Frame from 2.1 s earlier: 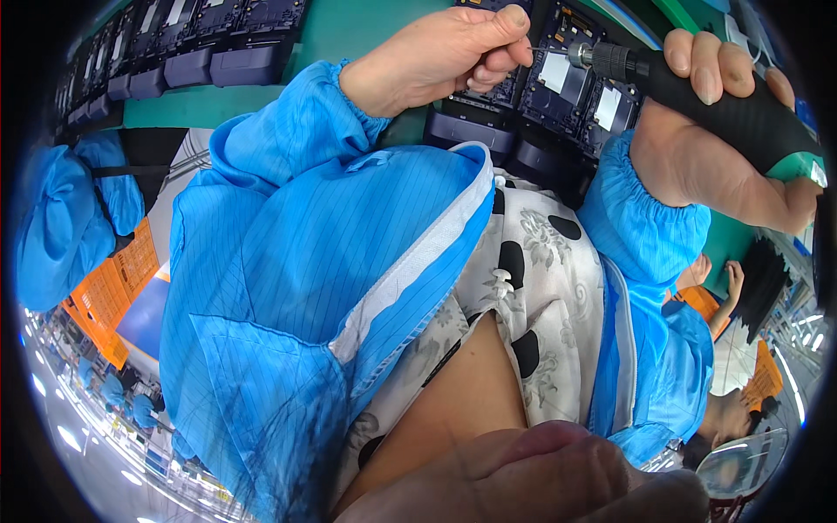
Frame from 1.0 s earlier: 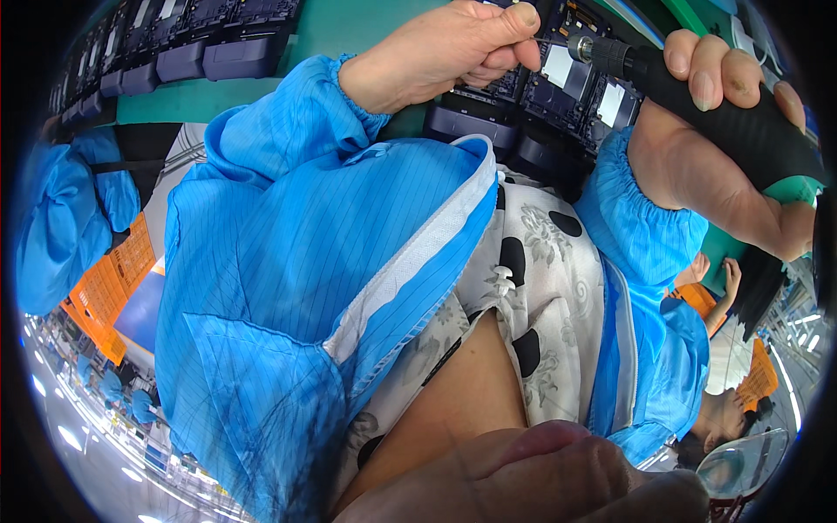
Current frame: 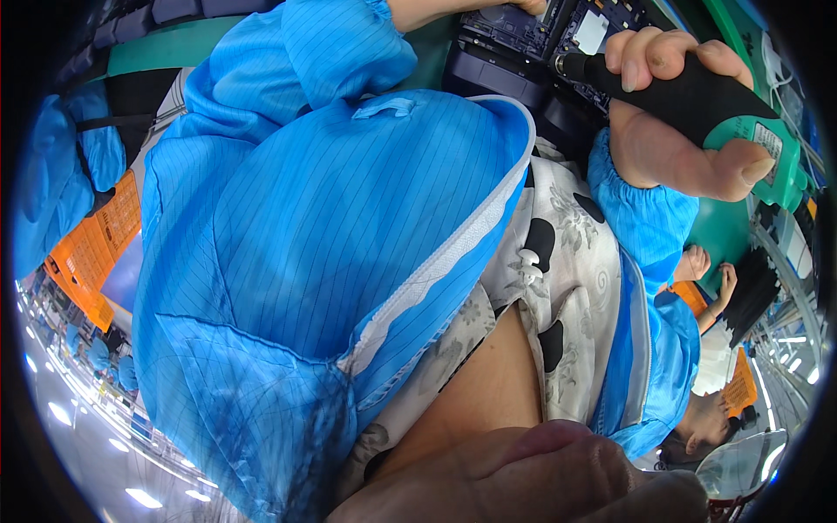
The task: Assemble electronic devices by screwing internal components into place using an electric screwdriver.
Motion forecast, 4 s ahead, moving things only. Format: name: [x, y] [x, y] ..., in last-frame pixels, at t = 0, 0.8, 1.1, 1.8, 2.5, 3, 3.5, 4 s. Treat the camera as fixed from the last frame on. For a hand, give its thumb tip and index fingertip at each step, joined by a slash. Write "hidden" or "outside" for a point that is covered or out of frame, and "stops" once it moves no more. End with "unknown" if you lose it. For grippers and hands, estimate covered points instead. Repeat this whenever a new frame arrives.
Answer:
black and green electric screwdriver: [693, 105] [681, 79] [761, 179] [756, 206] [756, 163] [767, 137] [766, 127] [762, 141]
black tray with four purple devices: [549, 59] [549, 59] [597, 68] [583, 71] [723, 245] stops
left hand: [536, 1]/outside [523, 0]/outside outside [484, 1]/outside [629, 51]/[612, 64] [598, 14]/[586, 51] [595, 6]/[595, 48] [588, 6]/[594, 46]
right hand: [770, 199]/[718, 55] [735, 140]/[660, 22] [791, 254]/[794, 171] [783, 278]/[783, 214] [796, 253]/[797, 167] unknown

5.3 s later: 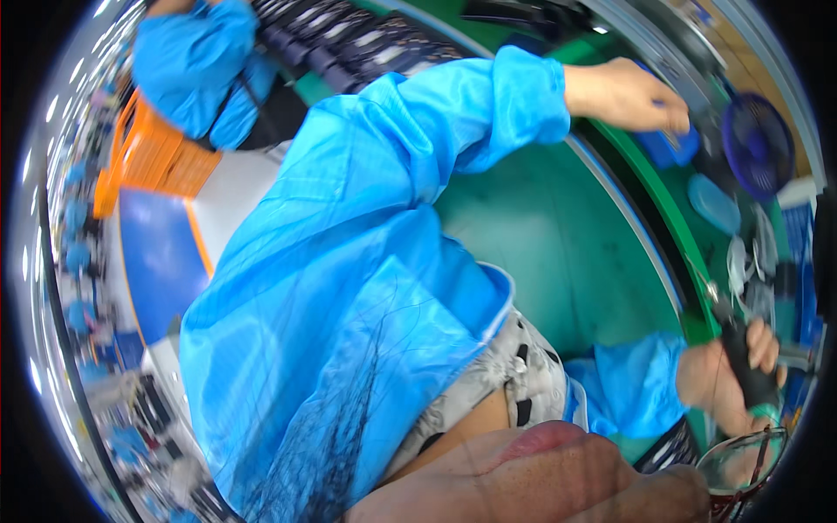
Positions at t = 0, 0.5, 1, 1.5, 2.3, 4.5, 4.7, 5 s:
black and green electric screwdriver: [745, 366] [731, 303] [721, 297] [712, 284] [684, 380] [667, 350] [667, 343] [676, 331]
black tray with four purple devices: [373, 55] [414, 84] [421, 116] [413, 128] [508, 249] [491, 228] stops
left hand: [673, 117]/[672, 107] [383, 22]/[370, 20] [404, 42]/[386, 31] [388, 50]/[375, 44] [493, 111]/[480, 110] unknown
right hand: [764, 423]/[777, 366] [782, 339]/[768, 295] [773, 321]/[757, 275] [774, 321]/[756, 266] [736, 400]/[728, 356] [702, 392]/[691, 324] [712, 409]/[707, 311] [736, 437]/[737, 326]

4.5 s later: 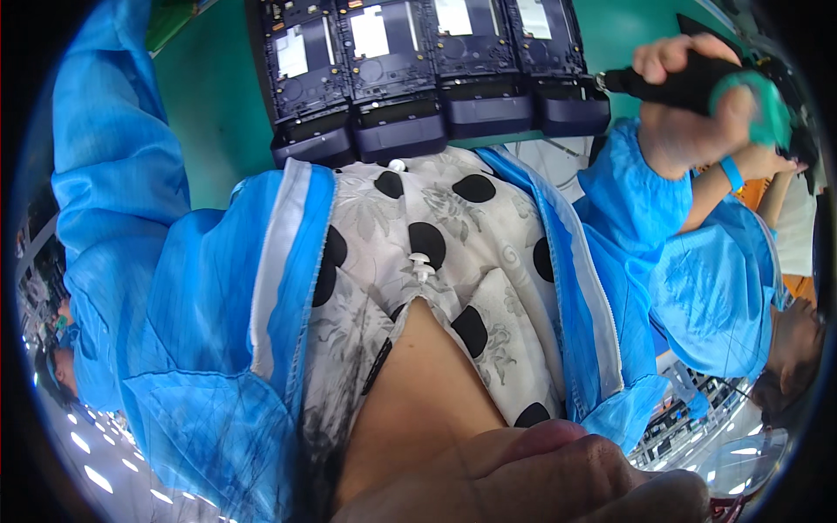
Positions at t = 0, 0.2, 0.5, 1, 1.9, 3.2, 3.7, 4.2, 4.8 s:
black and green electric screwdriver: [700, 89] [703, 99] [715, 102] [679, 69] [683, 116] [641, 140] [634, 136] [642, 104] [693, 110]
right hand: [761, 141]/[708, 48] [781, 178]/[736, 59] [811, 249]/[793, 117] [800, 208]/[758, 61] [784, 276]/[772, 142] [716, 215]/[665, 93] [704, 201]/[647, 85] [715, 150]/[641, 40] [804, 274]/[798, 132]

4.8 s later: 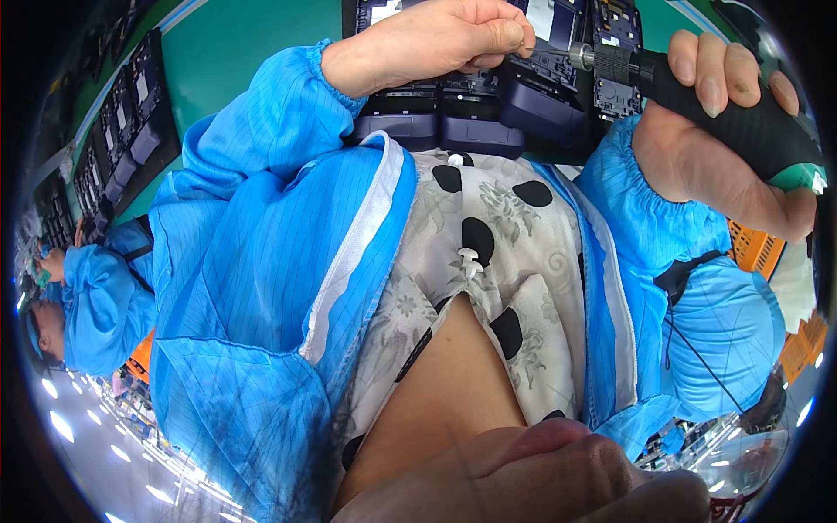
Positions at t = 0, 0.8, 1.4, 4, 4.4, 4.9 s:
black and green electric screwdriver: [726, 111] [713, 105] [712, 108] [604, 89] [663, 105] [677, 89]
right hand: [812, 229]/[791, 110] [809, 220]/[775, 105] [806, 235]/[773, 111] [689, 149]/[588, 51] [759, 202]/[689, 62] [781, 179]/[727, 60]

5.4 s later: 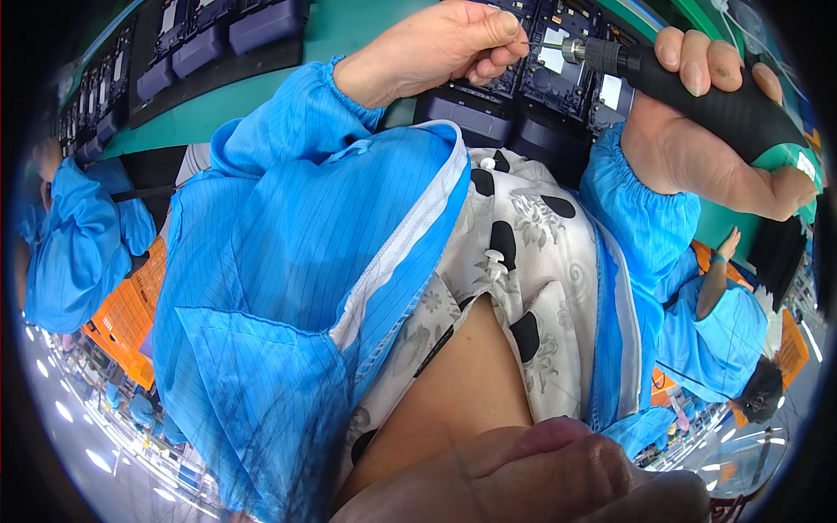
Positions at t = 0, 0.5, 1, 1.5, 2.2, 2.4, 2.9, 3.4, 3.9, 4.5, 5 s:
black and green electric screwdriver: [713, 105] [703, 99] [700, 108] [633, 101] [619, 86] [639, 90] [754, 186] [737, 212] [722, 183] [690, 139] [663, 108]
black tray with four purple devices: [543, 89] [543, 89] [543, 89] [543, 89] [543, 89] [541, 83] [615, 81] [693, 123] [727, 157] stops
left hand: [516, 20]/[517, 56] [517, 17]/[515, 56] [506, 1]/[509, 31] [490, 42]/outside [509, 48]/[488, 4] [508, 56]/[491, 13] [424, 82]/[480, 19] [558, 111]/[605, 64] [617, 66]/[637, 50] [598, 69]/[605, 59] [576, 50]/[594, 38]
right hand: [802, 228]/[765, 89] [801, 225]/[760, 79] [796, 249]/[765, 90] [740, 197]/[644, 45] [676, 155]/[615, 47] [725, 147]/[648, 46] [778, 215]/[761, 148] [763, 239]/[740, 167] [740, 189]/[721, 138] [684, 77]/[678, 63] [686, 86]/[684, 76]

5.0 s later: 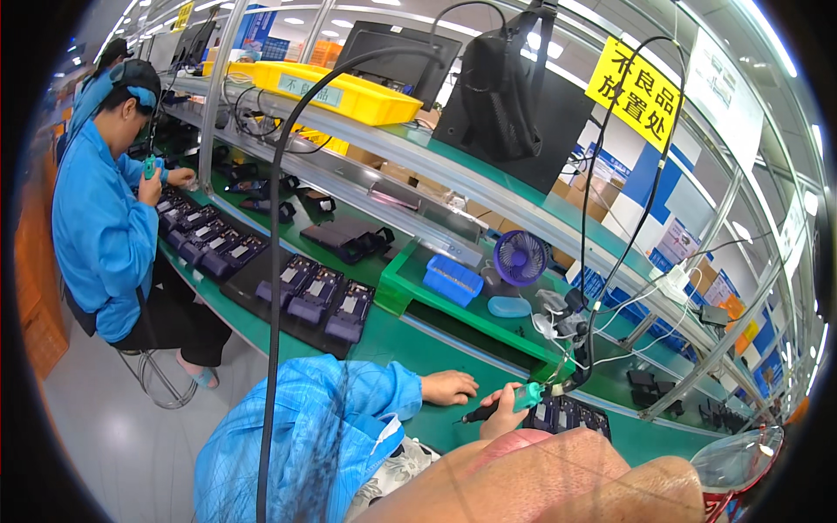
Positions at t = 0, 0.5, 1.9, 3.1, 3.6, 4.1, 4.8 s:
black and green electric screwdriver: [504, 405] [508, 404] [468, 381] [468, 381] [430, 346] [371, 319] [376, 342]
black tray with four purple devices: [569, 418] [569, 418] [559, 417] [581, 455] [581, 455] hidden hidden
black tray with three purple devices: [307, 295] [307, 295] [307, 295] [307, 295] [301, 310] [302, 310] [306, 330]
left hand: [464, 403]/[474, 396] [380, 417]/[396, 423] [287, 468]/[281, 472] [205, 311]/[201, 306] [236, 283]/[220, 276] [231, 293]/[220, 290] [229, 284]/[215, 282]
right hand: [508, 386]/[509, 385] [513, 386]/[517, 384] [531, 478]/[528, 455] [509, 454]/[510, 443] [410, 354]/[409, 347] [358, 338]/[358, 329] [358, 346]/[360, 350]

